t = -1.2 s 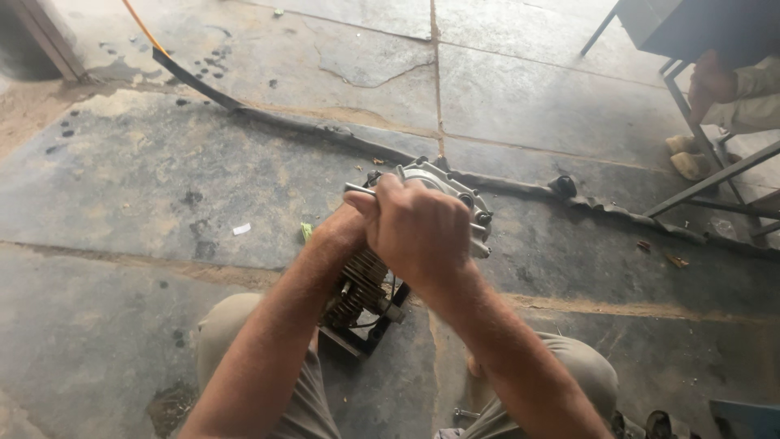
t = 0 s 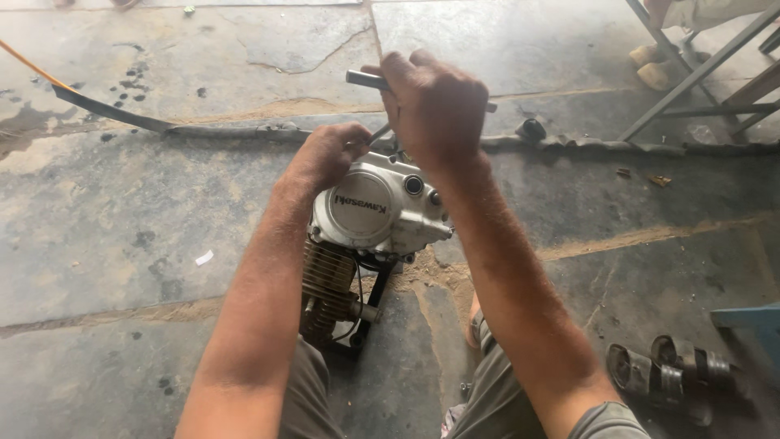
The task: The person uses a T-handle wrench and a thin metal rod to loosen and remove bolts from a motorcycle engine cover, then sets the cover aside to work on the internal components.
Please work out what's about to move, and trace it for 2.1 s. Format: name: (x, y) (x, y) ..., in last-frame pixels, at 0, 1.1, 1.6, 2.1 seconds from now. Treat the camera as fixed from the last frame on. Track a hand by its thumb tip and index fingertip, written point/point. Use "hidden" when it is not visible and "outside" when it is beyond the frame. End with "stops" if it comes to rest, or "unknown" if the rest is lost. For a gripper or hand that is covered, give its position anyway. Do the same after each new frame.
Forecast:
metal T-handle wrench: (412, 94) (392, 107) (395, 109) (500, 119)
left hand: (367, 149)/(374, 146) (382, 159)/(370, 158) (391, 172)/(385, 155) (419, 163)/(422, 166)
right hand: (370, 62)/(390, 68) (353, 119)/(384, 107) (350, 122)/(377, 108) (477, 109)/(490, 97)

